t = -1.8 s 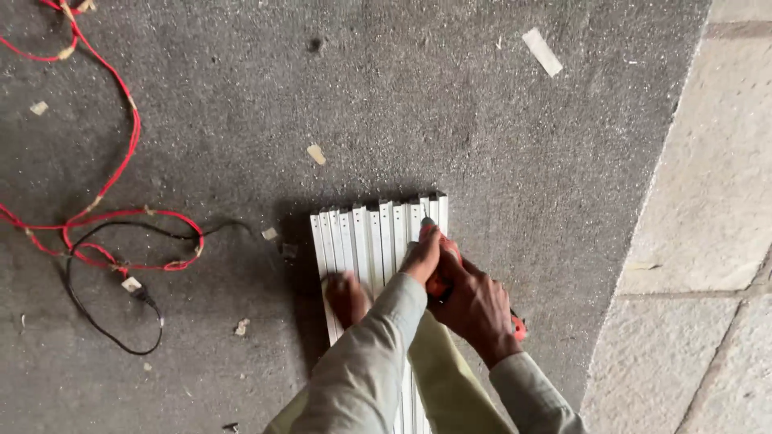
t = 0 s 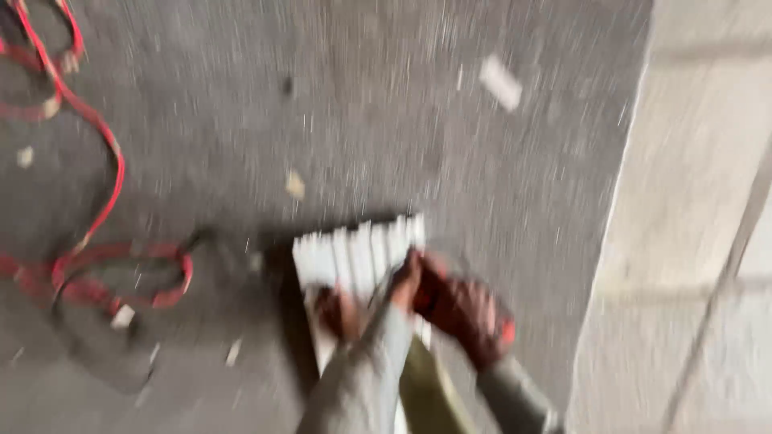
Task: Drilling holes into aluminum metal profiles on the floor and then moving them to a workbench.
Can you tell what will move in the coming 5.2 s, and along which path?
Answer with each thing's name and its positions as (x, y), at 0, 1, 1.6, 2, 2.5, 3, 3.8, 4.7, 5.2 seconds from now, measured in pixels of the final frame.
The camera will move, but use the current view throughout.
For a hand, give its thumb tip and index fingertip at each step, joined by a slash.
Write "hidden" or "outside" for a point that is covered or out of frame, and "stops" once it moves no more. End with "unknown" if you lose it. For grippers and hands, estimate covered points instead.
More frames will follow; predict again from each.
red corded electric drill: (432, 287) (434, 285) (438, 287) (443, 289) (442, 279) (438, 269) outside outside outside
left hand: (412, 247)/(435, 260) (417, 256)/(438, 266) (417, 254)/(444, 273) (417, 254)/(434, 271) (419, 248)/(444, 261) (426, 237)/(441, 253) (224, 410)/(216, 405) outside/(368, 393) unknown
right hand: (417, 294)/(427, 257) (413, 288)/(421, 254) (427, 303)/(435, 265) (430, 304)/(436, 263) (431, 297)/(437, 259) (431, 289)/(428, 250) outside outside outside

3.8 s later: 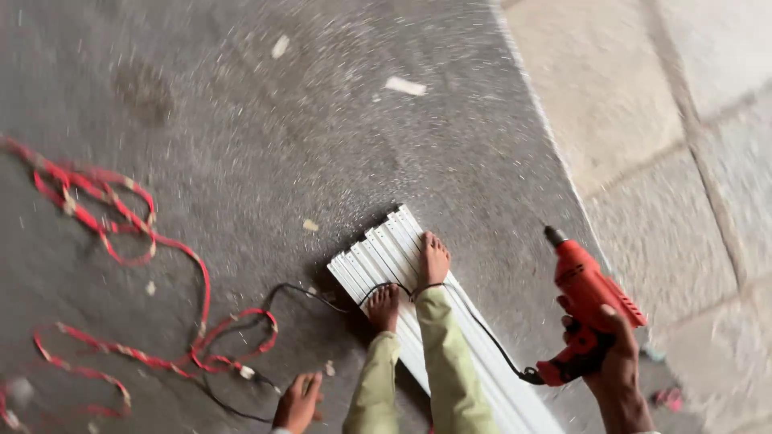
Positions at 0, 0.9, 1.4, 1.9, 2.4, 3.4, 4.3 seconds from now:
red corded electric drill: (591, 301) outside outside outside outside hidden outside
left hand: (320, 375)/(318, 379) (381, 310)/(359, 296) unknown
right hand: (603, 309)/(576, 291) outside outside outside outside unknown

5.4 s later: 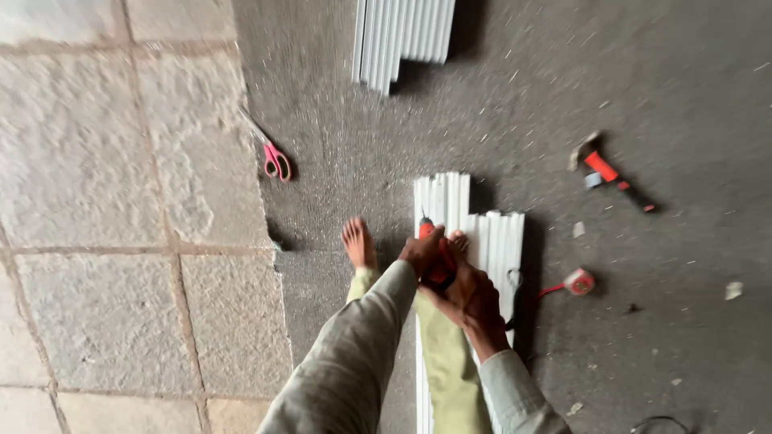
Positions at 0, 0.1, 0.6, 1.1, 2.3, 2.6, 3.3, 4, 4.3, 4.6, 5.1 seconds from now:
red corded electric drill: (438, 256) (429, 243) (422, 222) (418, 218) (417, 208) (418, 203) (417, 194) (426, 210) (427, 204) stops
left hand: (441, 228)/(431, 247) (432, 223)/(417, 238) (422, 208)/(410, 221) (425, 207)/(415, 218) (424, 210)/(424, 207) (418, 191)/(424, 212) (422, 210)/(419, 185) (425, 196)/(429, 216) (425, 194)/(429, 213) (429, 205)/(428, 207) (424, 187)/(433, 203)
right hand: (419, 288)/(452, 234) (412, 271)/(435, 227) (405, 239)/(425, 200) (401, 229)/(420, 191) (399, 221)/(415, 180) (401, 218)/(416, 179) (403, 198)/(412, 172) (409, 221)/(422, 180) (410, 219)/(426, 178) (411, 216)/(425, 178) (413, 208)/(422, 174)

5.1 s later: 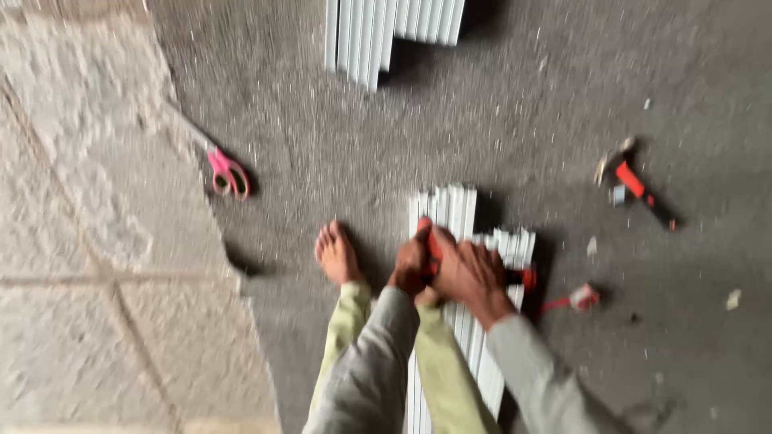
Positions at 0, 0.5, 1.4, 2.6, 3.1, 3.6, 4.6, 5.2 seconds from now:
red corded electric drill: (435, 252) (445, 258) (439, 271) (453, 265) (451, 269) (458, 258) (462, 255) (470, 255)
left hand: (433, 224)/(442, 239) (435, 230)/(443, 249) (432, 240)/(440, 258) (446, 247)/(445, 251) (461, 276)/(453, 245) (447, 232)/(449, 252) (462, 246)/(446, 246) (461, 233)/(460, 251)
right hand: (426, 276)/(436, 224) (431, 299)/(450, 229) (433, 285)/(438, 230) (440, 294)/(456, 240) (441, 303)/(457, 238) (446, 291)/(461, 235) (448, 287)/(468, 232) (460, 287)/(477, 230)

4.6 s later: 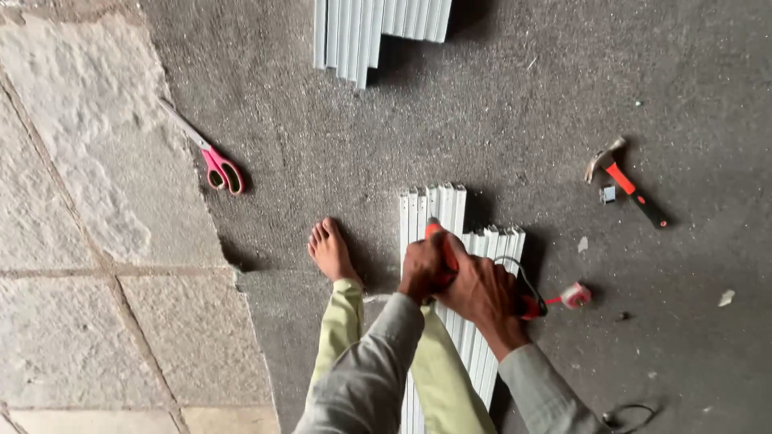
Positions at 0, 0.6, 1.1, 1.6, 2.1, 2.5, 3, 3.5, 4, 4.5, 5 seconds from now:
red corded electric drill: (445, 254) (453, 255) (458, 256) (451, 248) (464, 264) (475, 257) (464, 239) (480, 252) (464, 236) (489, 266) (483, 262)
left hand: (448, 245)/(434, 245) (445, 233)/(446, 250) (447, 233)/(441, 251) (455, 250)/(442, 235) (456, 242)/(448, 258) (467, 234)/(456, 248) (470, 212)/(474, 232) (471, 225)/(466, 249) (474, 218)/(463, 215) (495, 277)/(478, 246) (474, 238)/(476, 246)
right hand: (427, 286)/(448, 232) (440, 285)/(458, 230) (441, 288)/(458, 228) (436, 276)/(452, 227) (447, 298)/(467, 237) (460, 290)/(480, 232) (455, 260)/(469, 209) (467, 281)/(485, 222) (465, 238)/(466, 192) (477, 295)/(495, 233) (476, 282)/(491, 227)

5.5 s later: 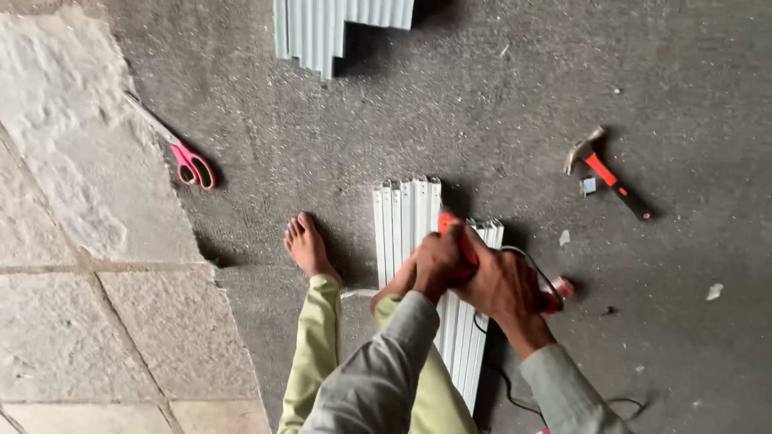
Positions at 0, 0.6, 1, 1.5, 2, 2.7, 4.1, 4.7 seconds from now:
red corded electric drill: (461, 250) (453, 244) (441, 258) (418, 253) (419, 243) (418, 241) (422, 279) (455, 335)
left hand: (463, 227)/(449, 238) (459, 219)/(453, 208) (445, 243)/(447, 227) (419, 223)/(425, 240) (419, 217)/(429, 218) (417, 227)/(422, 224) (427, 251)/(433, 265) (461, 300)/(448, 306)
right hand: (445, 280)/(463, 220) (445, 246)/(461, 193) (419, 280)/(446, 233) (393, 274)/(424, 233) (390, 261)/(423, 223) (386, 256)/(417, 223) (399, 309)/(433, 251) (445, 368)/(469, 307)

